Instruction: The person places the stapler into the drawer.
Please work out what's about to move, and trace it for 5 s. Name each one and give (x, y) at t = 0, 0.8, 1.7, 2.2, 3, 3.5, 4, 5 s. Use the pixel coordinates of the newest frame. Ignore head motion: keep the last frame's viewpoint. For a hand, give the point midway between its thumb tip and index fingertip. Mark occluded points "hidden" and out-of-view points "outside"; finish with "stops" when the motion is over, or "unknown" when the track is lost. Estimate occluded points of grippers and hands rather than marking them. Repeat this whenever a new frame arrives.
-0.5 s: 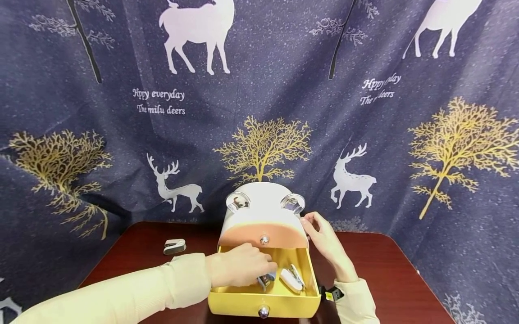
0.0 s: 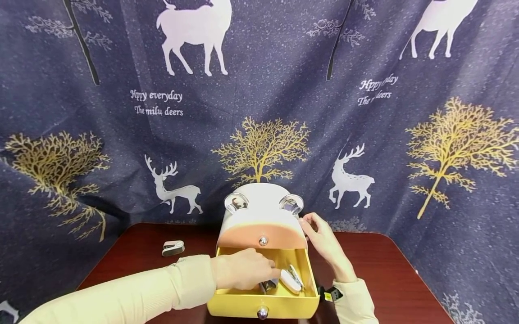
left hand: (266, 284) (266, 286) (255, 262) (221, 249) (177, 252) (170, 251) stops

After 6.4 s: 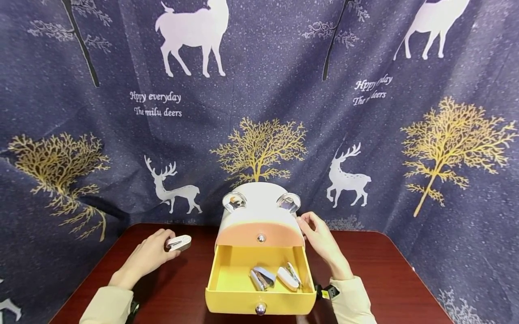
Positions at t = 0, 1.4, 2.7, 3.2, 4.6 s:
white and grey mini stapler: (178, 243) (229, 258) (237, 278) (236, 278) (237, 273)
left hand: (175, 248) (225, 263) (234, 280) (231, 277) (251, 275)

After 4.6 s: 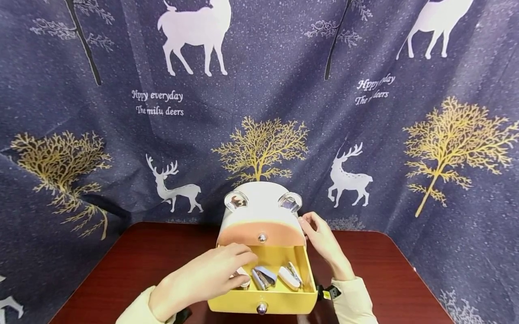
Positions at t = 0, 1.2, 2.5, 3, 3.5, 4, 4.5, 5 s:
yellow drawer with silver knob: (262, 280) (262, 280) (263, 275) (262, 268) (262, 262) (262, 259) stops
left hand: (252, 274) (264, 311) (263, 301) (261, 289) (262, 278) (262, 269) (262, 263) (261, 261)

